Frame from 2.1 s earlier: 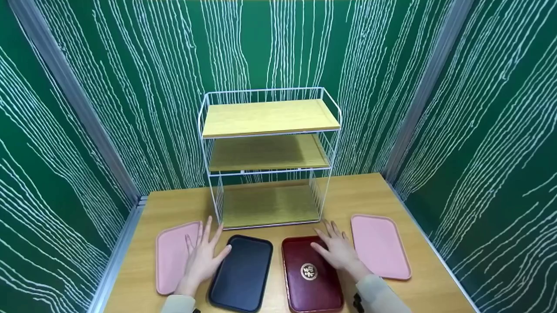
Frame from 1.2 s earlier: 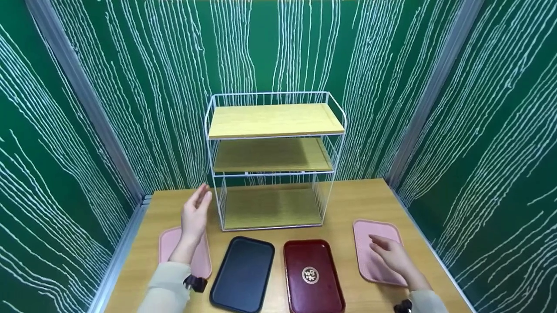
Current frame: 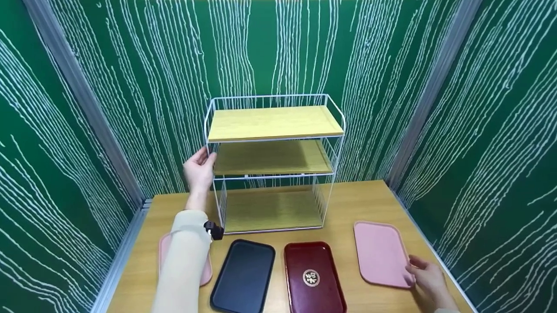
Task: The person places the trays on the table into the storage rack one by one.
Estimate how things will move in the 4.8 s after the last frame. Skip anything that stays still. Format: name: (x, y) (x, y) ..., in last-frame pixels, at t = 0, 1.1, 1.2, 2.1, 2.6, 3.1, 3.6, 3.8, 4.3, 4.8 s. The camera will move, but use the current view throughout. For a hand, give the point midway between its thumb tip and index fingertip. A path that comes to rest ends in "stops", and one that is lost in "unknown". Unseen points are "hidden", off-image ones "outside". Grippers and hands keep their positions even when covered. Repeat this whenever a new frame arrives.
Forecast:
pink rectangular tray: (383, 254) (383, 254) (383, 254) (383, 255) (383, 254) (381, 252) (380, 236) (380, 229) (383, 211) (381, 190)
right hand: (419, 258) (420, 270) (420, 270) (420, 273) (420, 273) (420, 269) (417, 254) (417, 246) (421, 229) (417, 207)

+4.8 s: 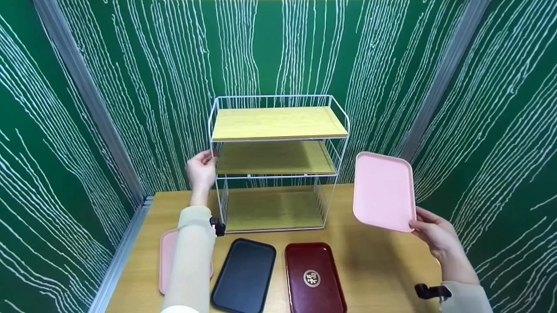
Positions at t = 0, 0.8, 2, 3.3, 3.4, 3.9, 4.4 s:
pink rectangular tray: (384, 192) (385, 161) (335, 139) (290, 124) stops
right hand: (420, 210) (424, 185) (376, 159) (331, 134) (330, 134) (332, 129) (331, 136)

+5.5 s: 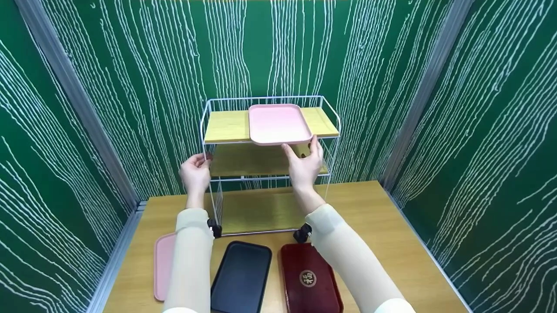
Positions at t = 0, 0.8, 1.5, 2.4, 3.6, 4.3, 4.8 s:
right hand: (311, 137) (315, 146) (320, 192) (333, 246) (345, 271) (344, 279) (344, 282)

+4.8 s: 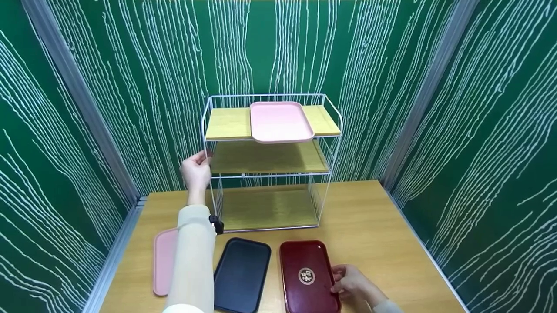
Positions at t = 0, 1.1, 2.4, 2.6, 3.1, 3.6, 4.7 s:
dark red tray with gold emblem: (308, 276) (308, 276) (310, 253) (309, 248) (308, 233) (307, 219) (300, 172)
right hand: (342, 280) (344, 280) (346, 257) (346, 253) (344, 238) (344, 223) (338, 178)

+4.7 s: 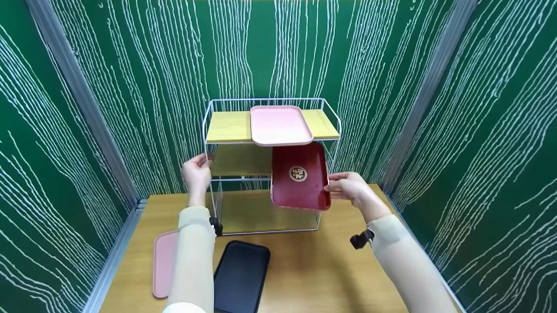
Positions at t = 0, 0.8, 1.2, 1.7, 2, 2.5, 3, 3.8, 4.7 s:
right hand: (337, 181) (334, 174) (335, 170) (336, 170) (337, 179) (334, 185) (331, 188) (328, 186) (324, 185)

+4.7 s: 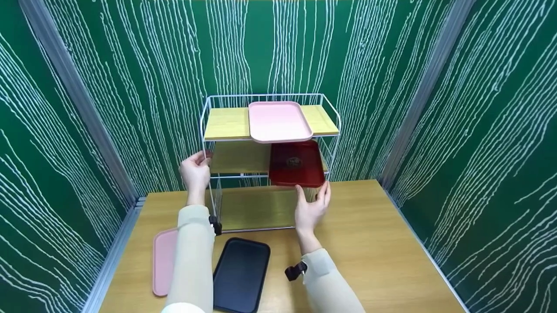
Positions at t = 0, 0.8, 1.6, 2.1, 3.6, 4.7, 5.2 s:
left hand: (220, 153) (220, 153) (220, 153) (219, 153) (218, 153) (218, 263) (220, 281)
right hand: (324, 181) (328, 173) (337, 169) (346, 143) (343, 144) stops

